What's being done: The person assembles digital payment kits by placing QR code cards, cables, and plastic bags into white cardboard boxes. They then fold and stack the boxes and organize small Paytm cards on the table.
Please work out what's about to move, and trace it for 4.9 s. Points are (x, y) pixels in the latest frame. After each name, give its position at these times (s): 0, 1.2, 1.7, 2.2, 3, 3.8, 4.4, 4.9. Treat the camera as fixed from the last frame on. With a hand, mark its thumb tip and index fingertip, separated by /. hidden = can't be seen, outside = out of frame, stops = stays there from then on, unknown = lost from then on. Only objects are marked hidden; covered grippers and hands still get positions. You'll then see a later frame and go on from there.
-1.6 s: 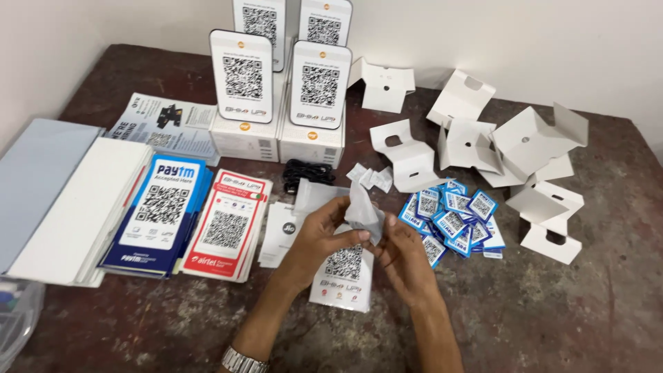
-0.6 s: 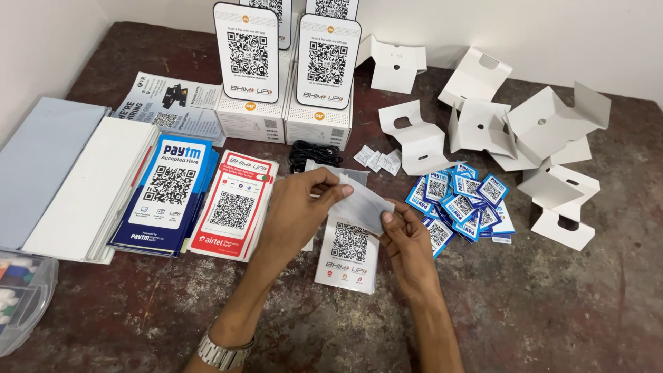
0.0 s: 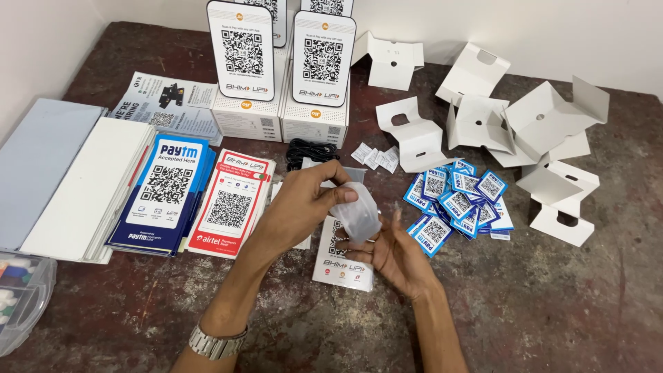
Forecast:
translucent plastic bag: (357, 212) (325, 202) (328, 157) (332, 151) (335, 137) stops
small white sachets: (376, 157) (376, 157) (376, 157) (376, 157) (376, 157) (368, 165) (358, 159) (351, 157)
left hand: (356, 195)/(349, 192) (314, 206)/(319, 201) (317, 162)/(310, 151) (329, 172)/(329, 144) (342, 190)/(324, 144) (334, 132)/(333, 122) (347, 129)/(337, 146) (340, 124)/(336, 137)
right hand: (396, 211)/(359, 214) (361, 240)/(365, 204) (357, 189)/(363, 153) (351, 191)/(356, 156) (407, 167)/(408, 151) (372, 177)/(375, 148) (374, 169)/(367, 146) (377, 161)/(364, 142)

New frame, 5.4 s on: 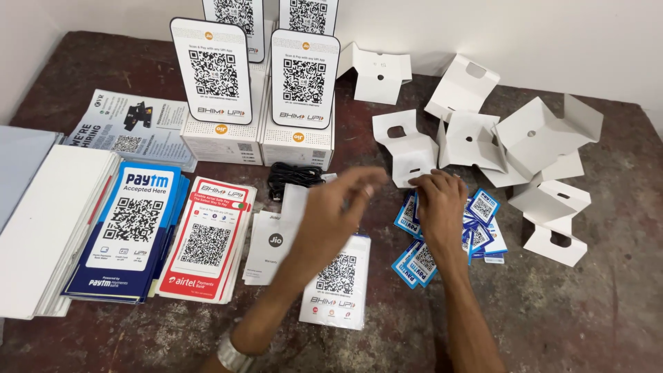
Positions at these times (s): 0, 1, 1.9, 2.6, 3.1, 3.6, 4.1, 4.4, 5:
white slotted cardboard insert: (407, 149) (426, 207) (416, 205) (420, 218) stops
white cardboard insert with round hole: (470, 141) (470, 141) (480, 139) (451, 181) (397, 179) (392, 184) (385, 169) (388, 168) (380, 174)
white cardboard insert with round hole: (378, 75) (378, 75) (378, 75) (378, 75) (378, 75) (378, 75) (383, 65) (388, 63) (547, 115)
left hand: (370, 187)/(381, 173) (439, 265)/(459, 228) (405, 231)/(416, 206) (426, 243)/(423, 221) (392, 181)/(388, 162) (386, 171)/(388, 152) (379, 149)/(376, 142) (383, 147)/(381, 142) (372, 158)/(367, 133)
right hand: (419, 188)/(415, 175) (480, 239)/(459, 213) (475, 160)/(469, 154) (481, 188)/(474, 172) (433, 231)/(426, 211) (432, 172)/(424, 159) (396, 90)/(398, 91) (400, 73)/(408, 70) (596, 126)/(597, 95)

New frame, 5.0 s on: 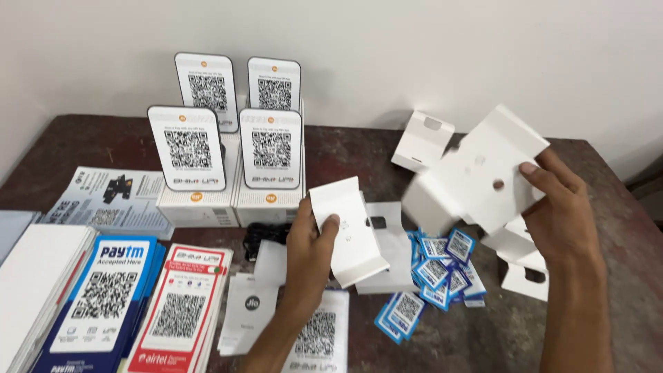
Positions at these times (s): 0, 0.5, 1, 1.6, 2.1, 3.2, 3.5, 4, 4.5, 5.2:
white cardboard insert with round hole: (348, 232) (370, 269) (380, 260) (397, 275) (398, 236) (332, 176) stops
white cardboard insert with round hole: (485, 171) (407, 261) (385, 261) (400, 277) (399, 238) (332, 174) stops
left hand: (336, 219)/(331, 197) (373, 234)/(384, 221) (366, 232)/(371, 210) (389, 239)/(394, 224) (384, 208)/(385, 199) (320, 211)/(326, 188) (327, 210)/(328, 190) (347, 217)/(346, 198) (414, 257)/(418, 233) (417, 251)/(420, 230)
right hand: (528, 178)/(524, 150) (410, 233)/(414, 211) (432, 217)/(428, 193) (410, 259)/(414, 231) (408, 237)/(422, 207) (346, 169)/(356, 166) (347, 175)/(351, 175) (356, 183)/(366, 174) (438, 187)/(448, 184) (448, 172)/(462, 173)

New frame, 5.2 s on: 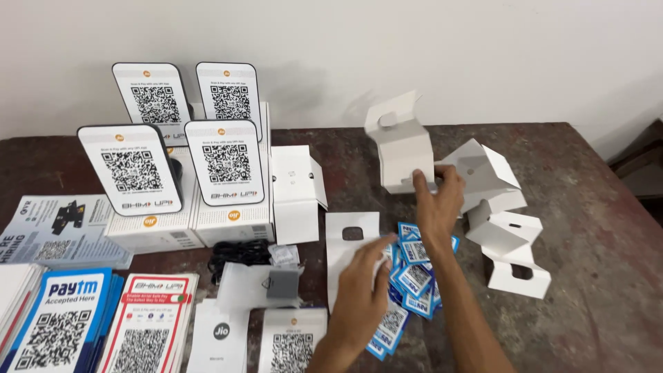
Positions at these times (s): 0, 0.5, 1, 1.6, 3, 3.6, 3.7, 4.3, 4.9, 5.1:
white slotted cardboard insert: (347, 252) (347, 252) (347, 252) (348, 270) (371, 296) (389, 295) (388, 293) (379, 200) (358, 205) (361, 206)
white slotted cardboard insert: (401, 145) (368, 247) (403, 269) (460, 265) (399, 286) (390, 290) (390, 288) (381, 197) (358, 203) (361, 204)
left hand: (388, 264)/(391, 240) (381, 279)/(378, 240) (421, 303)/(364, 248) (389, 298)/(361, 255) (361, 281)/(371, 259) (364, 279)/(365, 268) (364, 277)/(364, 263) (363, 245)/(334, 219) (359, 245)/(335, 217) (360, 250)/(332, 216)
right hand: (418, 173)/(432, 172) (389, 306)/(400, 302) (411, 311)/(433, 281) (476, 284)/(475, 268) (414, 303)/(424, 289) (412, 290)/(411, 273) (410, 288)/(410, 268) (401, 206)/(402, 185) (383, 197)/(385, 192) (392, 199)/(399, 192)

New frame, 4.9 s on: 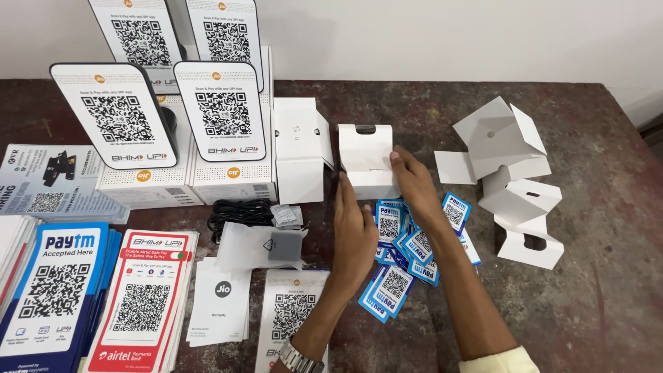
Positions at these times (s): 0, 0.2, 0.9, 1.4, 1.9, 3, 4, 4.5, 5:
white cardboard insert with round hole: (499, 138) (499, 138) (499, 138) (454, 126) (453, 154) (421, 275) (412, 285) (413, 273) (407, 261)
white cardboard insert with round hole: hidden hidden hidden (500, 145) (528, 172) (470, 236) (440, 258) (412, 263) (407, 252)
left hand: (366, 204)/(341, 174) (367, 210)/(339, 171) (469, 220)/(475, 190) (468, 152)/(461, 149) (445, 182)/(448, 173) (411, 267)/(415, 250) (401, 250)/(415, 245) (404, 251)/(415, 241) (398, 240)/(405, 223)
right hand: (395, 154)/(396, 149) (405, 157)/(412, 150) (500, 186)/(507, 176) (495, 186)/(502, 166) (520, 209)/(526, 190) (507, 252)/(511, 223) (458, 288)/(480, 252) (430, 283)/(447, 248) (426, 270)/(434, 242)

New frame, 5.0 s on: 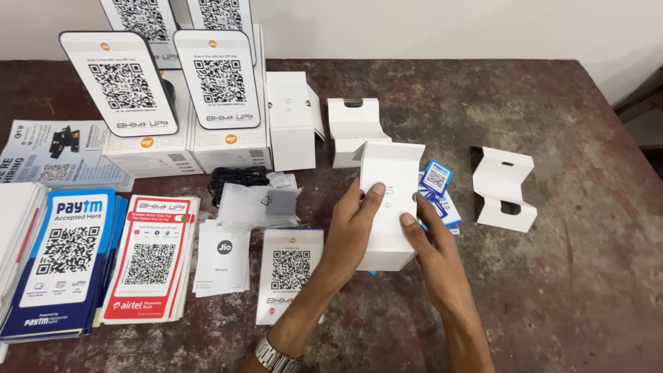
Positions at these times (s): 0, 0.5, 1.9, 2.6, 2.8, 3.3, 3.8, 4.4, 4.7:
white cardboard insert with round hole: (388, 205) (360, 140) (284, 89) (285, 89) (287, 86) (283, 87) (287, 76) (286, 86) (286, 86)
white cardboard insert with round hole: (390, 202) (361, 137) (285, 87) (286, 87) (288, 84) (284, 85) (287, 74) (286, 83) (286, 83)
left hand: (380, 186)/(388, 175) (352, 165)/(336, 130) (296, 151)/(298, 102) (294, 147)/(303, 100) (293, 149)/(302, 106) (288, 155)/(298, 113) (294, 143)/(302, 104) (339, 161)/(338, 134) (356, 175)/(344, 137)
right hand: (407, 217)/(416, 198) (407, 98)/(381, 107) (310, 55)/(312, 71) (318, 101)/(306, 74) (328, 96)/(318, 68) (314, 135)/(305, 63) (315, 112)/(311, 45) (391, 120)/(397, 119) (386, 125)/(389, 120)

